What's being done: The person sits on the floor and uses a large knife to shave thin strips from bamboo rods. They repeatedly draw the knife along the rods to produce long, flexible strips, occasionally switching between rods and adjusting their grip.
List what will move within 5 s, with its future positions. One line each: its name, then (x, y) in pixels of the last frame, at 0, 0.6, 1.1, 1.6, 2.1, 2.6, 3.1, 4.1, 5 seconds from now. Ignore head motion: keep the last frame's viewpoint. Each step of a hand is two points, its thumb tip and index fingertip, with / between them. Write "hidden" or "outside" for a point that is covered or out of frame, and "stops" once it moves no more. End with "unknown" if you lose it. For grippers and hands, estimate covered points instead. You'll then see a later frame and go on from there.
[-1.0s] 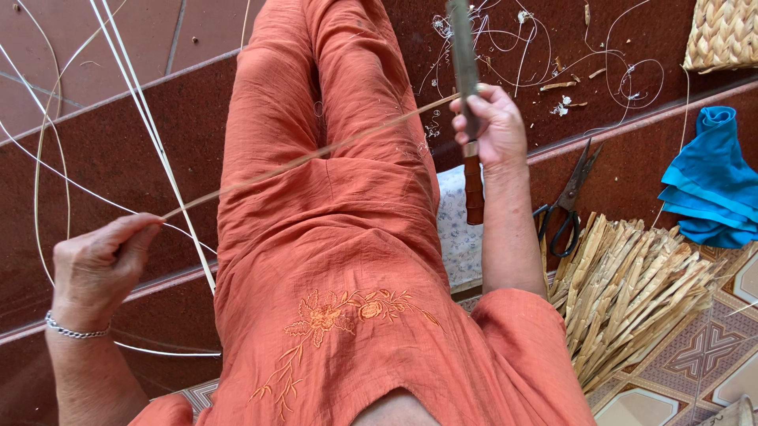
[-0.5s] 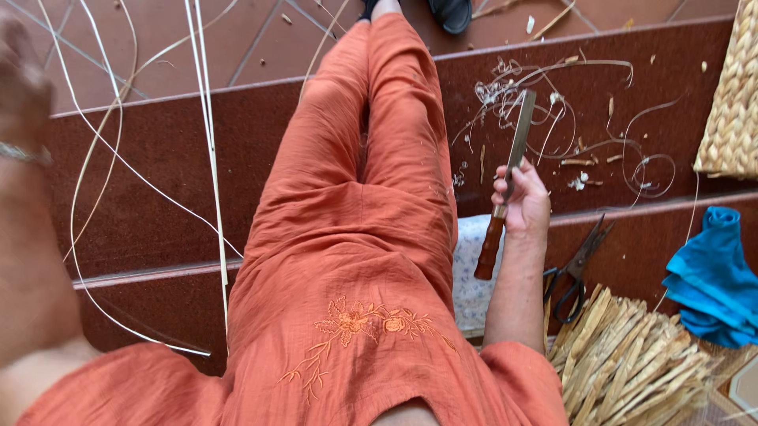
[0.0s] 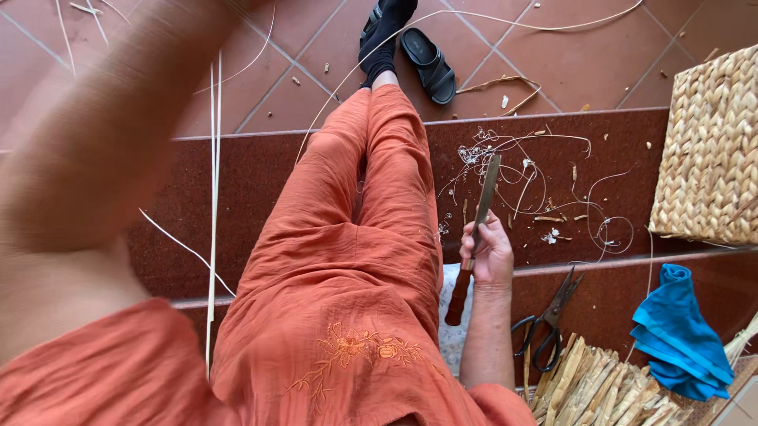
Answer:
large knife with wooden handle: (477, 234) (386, 237) (358, 234) (359, 237) (408, 226) (383, 238) (336, 260) (368, 243) (344, 265)
long thin bamboo strip: hidden (422, 194) (392, 205) (390, 196) (208, 156) (338, 195) (375, 220) (390, 221) (387, 229)
left hand: (388, 20)/(391, 15) (358, 226)/(355, 224) (320, 244)/(316, 240) (314, 223)/(311, 223) (188, 187)/(176, 187) (293, 231)/(299, 236) (326, 254)/(334, 264) (305, 284)/(311, 291) (328, 269)/(337, 274)
right hand: (483, 219)/(480, 203) (397, 241)/(390, 217) (365, 236)/(361, 224) (368, 235)/(367, 199) (415, 227)/(407, 203) (391, 242)/(377, 211) (346, 260)/(341, 249) (380, 241)/(380, 234) (354, 266)/(350, 256)

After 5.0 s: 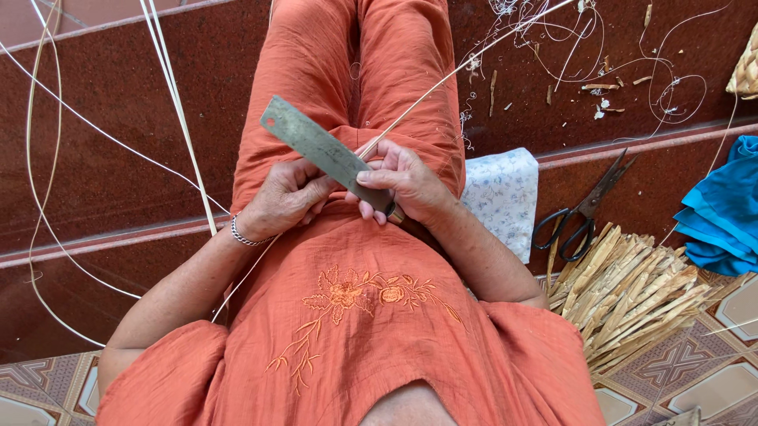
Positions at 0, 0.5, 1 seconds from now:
large knife with wooden handle: (352, 173) (393, 144) (413, 127)
long thin bamboo strip: (400, 120) (417, 116) (389, 136)
left hand: (332, 179)/(344, 182) (314, 205)/(321, 210) (300, 212)/(306, 206)
right hand: (364, 174)/(357, 160) (399, 145)/(400, 134) (416, 127)/(416, 110)

